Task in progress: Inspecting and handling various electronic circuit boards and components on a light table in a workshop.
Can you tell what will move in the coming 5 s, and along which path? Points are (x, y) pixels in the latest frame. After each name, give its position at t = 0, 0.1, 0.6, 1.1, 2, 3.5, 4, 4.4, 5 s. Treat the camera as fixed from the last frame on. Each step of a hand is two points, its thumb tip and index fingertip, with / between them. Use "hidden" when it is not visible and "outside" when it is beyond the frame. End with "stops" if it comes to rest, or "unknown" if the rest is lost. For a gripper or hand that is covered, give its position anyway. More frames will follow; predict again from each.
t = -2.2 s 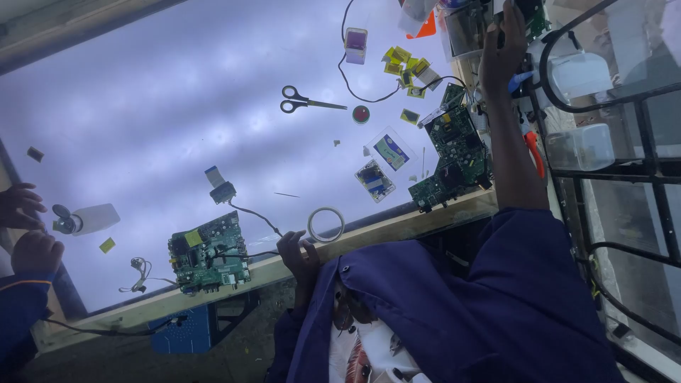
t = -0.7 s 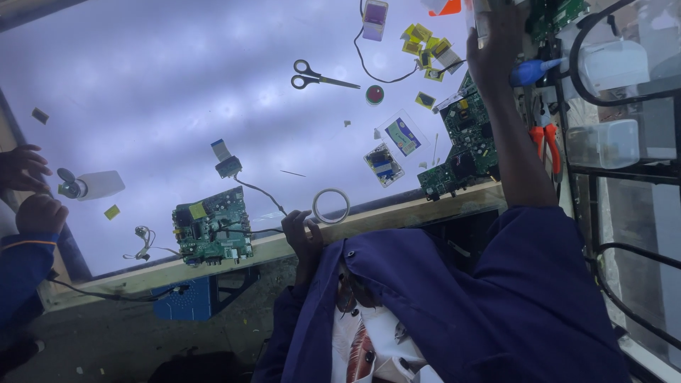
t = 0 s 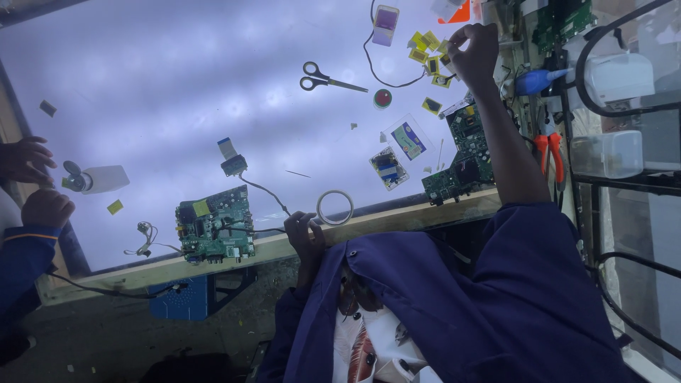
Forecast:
yellow film chip: (444, 47) (463, 29) (503, 25) hidden hidden hidden hidden hidden hidden
right hand: (449, 42)/(454, 42) (470, 24)/(474, 27) (513, 29)/(507, 21) (420, 47)/(431, 41) (521, 19)/(520, 29) (522, 24)/(516, 20) (501, 15)/(508, 1) (501, 19)/(505, 9) (415, 56)/(423, 43)

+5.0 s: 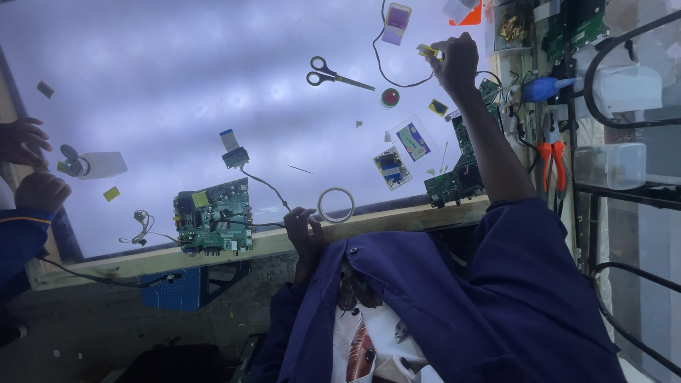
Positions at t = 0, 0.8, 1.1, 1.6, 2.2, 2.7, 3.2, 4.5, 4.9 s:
yellow film chip: (459, 58) (459, 58) (459, 58) (458, 59) (469, 49) (525, 23) hidden hidden hidden
right hand: (425, 55)/(434, 42) (531, 33)/(520, 41) (513, 43)/(509, 31) (444, 64)/(467, 55) (474, 44)/(474, 44) (541, 27)/(539, 47) (530, 40)/(520, 52) (457, 73)/(465, 61) (454, 70)/(466, 59)

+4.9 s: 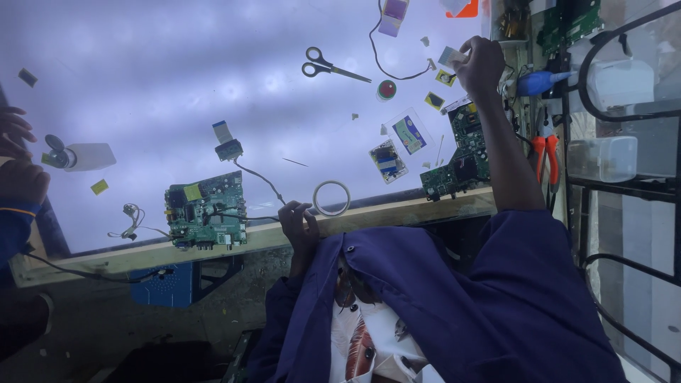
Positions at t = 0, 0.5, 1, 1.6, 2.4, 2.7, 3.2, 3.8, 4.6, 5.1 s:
white ribbon cable with blue tip: (452, 57) (517, 10) (514, 13) (513, 26) (513, 26) (513, 26) hidden hidden hidden hidden
right hand: (451, 62)/(463, 51) (520, 9)/(526, 26) (506, 32)/(505, 21) (447, 69)/(452, 65) (440, 81)/(452, 72) (439, 81)/(450, 78) (517, 11)/(526, 24) (511, 28)/(504, 17) (427, 108)/(440, 94) (507, 8)/(530, 31)

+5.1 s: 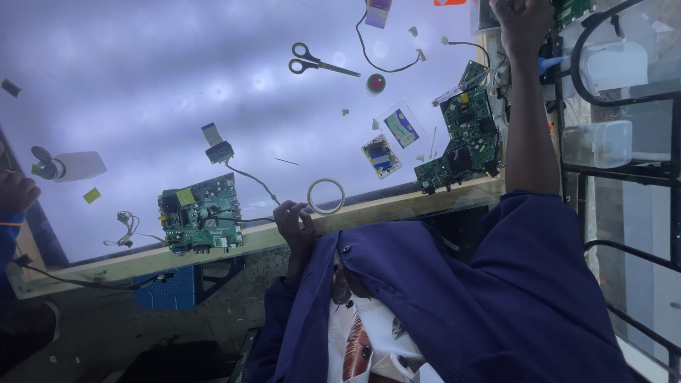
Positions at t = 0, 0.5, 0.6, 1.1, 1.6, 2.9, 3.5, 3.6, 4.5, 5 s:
clear plastic box: (488, 13) (494, 10) (493, 9) (484, 35) (384, 155) (300, 200) (293, 207) (290, 210) (298, 204) (299, 199)
left hand: (298, 212)/(305, 206) (297, 213)/(303, 206) (296, 213)/(303, 207) (297, 214)/(303, 208) (312, 205)/(320, 180) (307, 203)/(302, 182) (299, 208)/(293, 182) (301, 210)/(293, 185) (297, 213)/(292, 190) (294, 210)/(291, 188)
right hand: outside/(519, 16) (473, 30)/(481, 26) (469, 31)/(478, 25) (478, 65)/(478, 68) (397, 185)/(396, 187) (347, 207)/(330, 183) (342, 207)/(327, 188) (343, 202)/(329, 186) (334, 186)/(326, 184) (382, 139)/(410, 112)

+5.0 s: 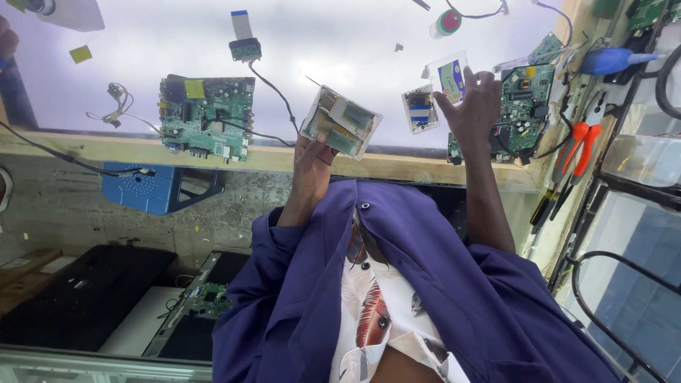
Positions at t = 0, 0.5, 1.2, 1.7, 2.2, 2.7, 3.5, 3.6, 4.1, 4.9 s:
clear plastic box: (342, 122) (337, 119) (333, 117) (335, 118) (331, 117) (310, 119) (316, 131) (322, 129) (317, 145) (311, 147)
clear lid with blue-green label: (451, 80) (462, 77) (340, 123) (341, 124) (363, 106) (389, 89) (352, 92) (351, 90) (342, 90) (351, 73)
left hand: (323, 136)/(323, 111) (319, 137)/(321, 114) (306, 138)/(315, 106) (305, 136)/(316, 106) (286, 134)/(301, 107) (288, 150)/(278, 105) (287, 147)/(289, 126) (294, 142)/(297, 128) (303, 150)/(305, 128) (281, 148)/(290, 124)
right hand: (431, 90)/(469, 69) (441, 100)/(479, 57) (340, 159)/(330, 105) (341, 159)/(331, 114) (359, 159)/(361, 95) (404, 130)/(377, 92) (361, 131)/(333, 92) (360, 129)/(330, 83) (356, 131)/(326, 85) (376, 104)/(335, 73)

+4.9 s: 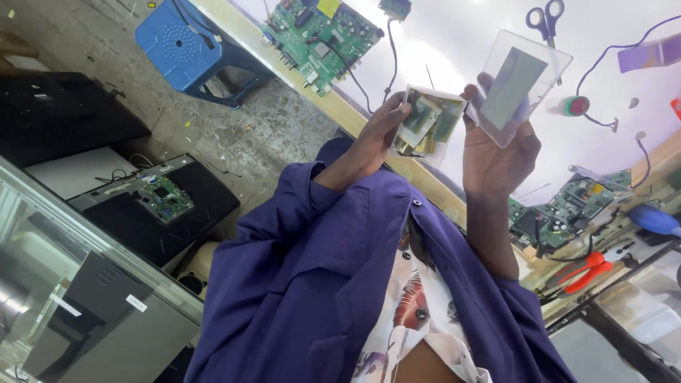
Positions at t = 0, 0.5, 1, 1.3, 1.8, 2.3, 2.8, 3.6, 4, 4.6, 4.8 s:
clear plastic box: (428, 123) (425, 112) (426, 106) (424, 104) (425, 105) (416, 105) stops
clear lid with blue-green label: (515, 87) (455, 105) (435, 109) (432, 107) (427, 110) (425, 111) (434, 114) (432, 112) (432, 111) (423, 109) (424, 105)
left hand: (405, 106)/(422, 92) (414, 111)/(415, 86) (410, 109)/(412, 80) (411, 111)/(411, 79) stops
right hand: (534, 126)/(515, 77) (445, 141)/(490, 89) (413, 136)/(450, 98) (412, 133)/(449, 94) (413, 141)/(439, 103) (411, 140)/(436, 104) (414, 142)/(448, 103) (410, 138)/(446, 102) (410, 140)/(440, 104) (403, 144)/(429, 110) (435, 143)/(478, 110)

